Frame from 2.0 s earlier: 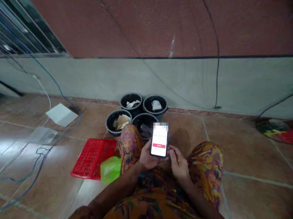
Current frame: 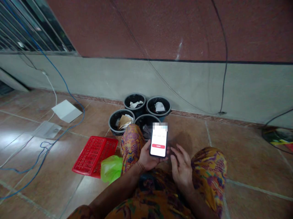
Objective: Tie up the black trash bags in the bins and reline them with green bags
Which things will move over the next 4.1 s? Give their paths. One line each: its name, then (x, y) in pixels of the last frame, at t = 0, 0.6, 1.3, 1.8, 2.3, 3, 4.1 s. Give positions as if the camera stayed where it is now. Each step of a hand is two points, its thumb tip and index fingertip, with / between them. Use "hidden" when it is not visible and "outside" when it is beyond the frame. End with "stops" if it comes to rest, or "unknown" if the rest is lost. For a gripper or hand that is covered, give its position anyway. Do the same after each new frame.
smartphone: (159, 141) (103, 141) (99, 146) (97, 145) (99, 142) stops
grey bin rim ring: (147, 125) (147, 125) (147, 125) (147, 125) (147, 125) (149, 129) (157, 130)
left hand: (151, 140)/(164, 142) (99, 144)/(108, 140) (96, 152)/(102, 147) (95, 153)/(104, 149) (114, 117)/(115, 117) unknown
right hand: (172, 157)/(171, 148) (165, 155)/(164, 148) unknown

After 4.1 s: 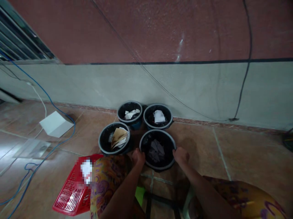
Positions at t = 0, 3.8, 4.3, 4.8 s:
grey bin rim ring: (157, 150) (181, 170) stops
left hand: (142, 153)/(141, 153) (141, 147)/(141, 147) (141, 141)/(142, 141) (144, 140)/(146, 138)
right hand: (175, 150)/(177, 151) (174, 132)/(174, 135) (166, 134)/(168, 136) (173, 133)/(172, 133)

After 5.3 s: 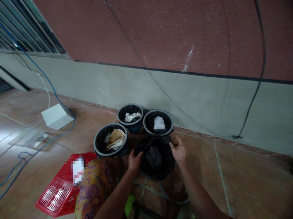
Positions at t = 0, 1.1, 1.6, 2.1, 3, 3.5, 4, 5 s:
black trash bag with red drawstring: (156, 158) (155, 159) (155, 159) (156, 159) (153, 161) (154, 168) (153, 160) (155, 167)
left hand: (142, 152)/(140, 150) (131, 165)/(133, 159) (139, 166)/(137, 168) (137, 166)/(138, 175) (144, 145)/(142, 154) (156, 157)/(156, 146) (137, 139)/(137, 144) (163, 152)/(164, 165)
right hand: (171, 143)/(175, 138) (179, 142)/(179, 144) (180, 144)/(179, 144) (175, 140)/(176, 144) (161, 152)/(159, 142) (153, 148)/(152, 156) (185, 146)/(183, 143) (161, 142)/(157, 143)

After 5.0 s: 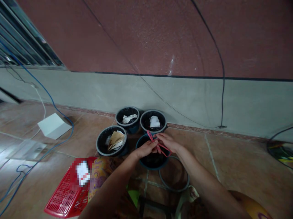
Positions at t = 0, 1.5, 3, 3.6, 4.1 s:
left hand: (159, 141)/(160, 153) (149, 140)/(148, 149) (153, 148)/(157, 148) (152, 147)/(154, 148) (154, 148)/(155, 149)
right hand: (156, 135)/(153, 137) (165, 144)/(162, 145) (156, 145)/(152, 145) (156, 146)/(153, 148) (156, 148)/(153, 149)

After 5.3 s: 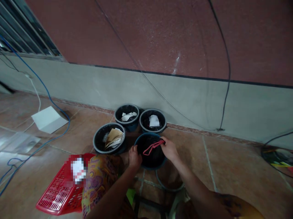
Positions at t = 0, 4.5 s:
black trash bag with red drawstring: (152, 151) (185, 138)
left hand: (139, 156)/(138, 146) (137, 149)/(138, 152)

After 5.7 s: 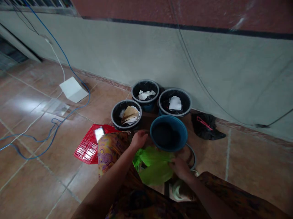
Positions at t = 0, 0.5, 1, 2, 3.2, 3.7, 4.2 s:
green plastic bag: (156, 166) (198, 195) (178, 138) (166, 133) (171, 138) (174, 138) (168, 137)
right hand: (169, 163)/(170, 167) (211, 200)/(207, 187) (179, 167)/(176, 167) (178, 131)/(188, 129) unknown

